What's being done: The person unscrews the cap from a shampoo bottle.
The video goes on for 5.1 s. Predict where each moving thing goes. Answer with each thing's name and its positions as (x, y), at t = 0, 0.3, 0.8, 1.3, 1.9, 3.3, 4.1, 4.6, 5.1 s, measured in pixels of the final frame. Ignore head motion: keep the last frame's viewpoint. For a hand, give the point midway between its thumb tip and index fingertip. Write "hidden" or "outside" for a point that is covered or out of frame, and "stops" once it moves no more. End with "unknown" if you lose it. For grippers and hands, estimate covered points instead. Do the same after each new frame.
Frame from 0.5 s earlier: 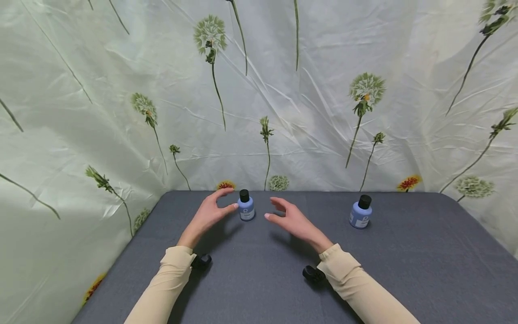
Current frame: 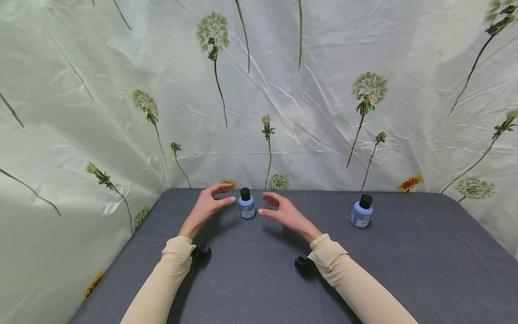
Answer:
light blue shampoo bottle: (247, 208) (247, 208) (247, 208) (247, 208) (248, 207) (251, 209) (261, 212) (271, 216) (279, 218)
black bottle cap: (245, 193) (245, 193) (245, 193) (245, 193) (245, 194) (249, 194) (258, 196) (269, 200) (278, 202)
left hand: (231, 193) (227, 196) (233, 193) (239, 193) (242, 193) (246, 194) (256, 197) (266, 199) (276, 203)
right hand: (258, 202) (256, 203) (253, 203) (249, 202) (243, 205) (246, 207) (255, 209) (266, 212) (274, 215)

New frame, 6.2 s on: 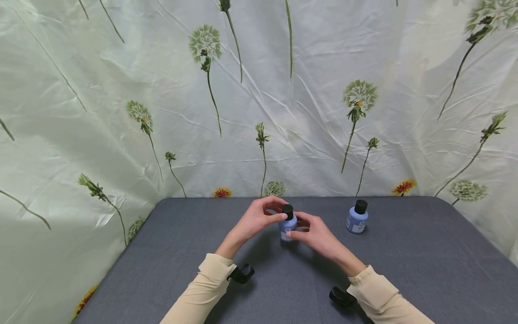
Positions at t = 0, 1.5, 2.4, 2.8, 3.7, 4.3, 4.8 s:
light blue shampoo bottle: (288, 229) (299, 246) (301, 257) (301, 256) stops
black bottle cap: (287, 212) (298, 228) (298, 239) (296, 238) stops
left hand: (286, 212) (297, 229) (296, 238) stops
right hand: (285, 224) (295, 241) (298, 251) stops

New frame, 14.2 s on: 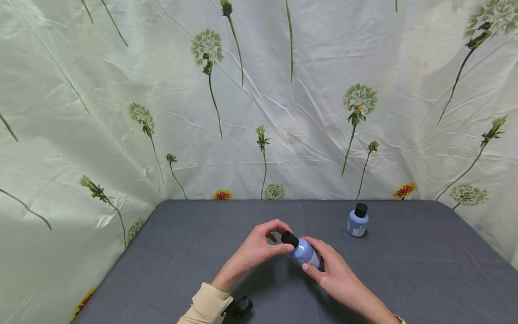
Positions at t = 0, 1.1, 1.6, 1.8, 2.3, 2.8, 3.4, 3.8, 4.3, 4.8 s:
black bottle cap: (290, 238) (289, 239) (288, 236) (287, 235) (283, 233) (282, 237) (282, 232) (283, 235) (280, 238) (276, 240)
left hand: (292, 242) (291, 242) (291, 240) (291, 237) (287, 236) (285, 240) (286, 235) (286, 236) (283, 241) (277, 243)

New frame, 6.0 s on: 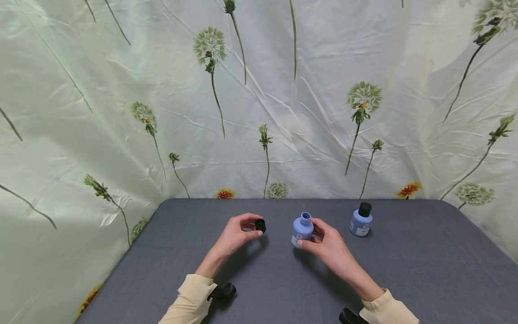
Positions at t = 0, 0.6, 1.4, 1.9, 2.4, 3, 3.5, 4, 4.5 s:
light blue shampoo bottle: (303, 231) (293, 222) (280, 213) (273, 210) (268, 209) (261, 209) stops
black bottle cap: (260, 226) (251, 219) (243, 214) (240, 212) (236, 213) (233, 215) stops
left hand: (260, 228) (250, 221) (243, 216) (239, 214) (235, 215) (231, 219) stops
right hand: (299, 230) (290, 221) (277, 213) (271, 209) (265, 210) (259, 209) (257, 212) stops

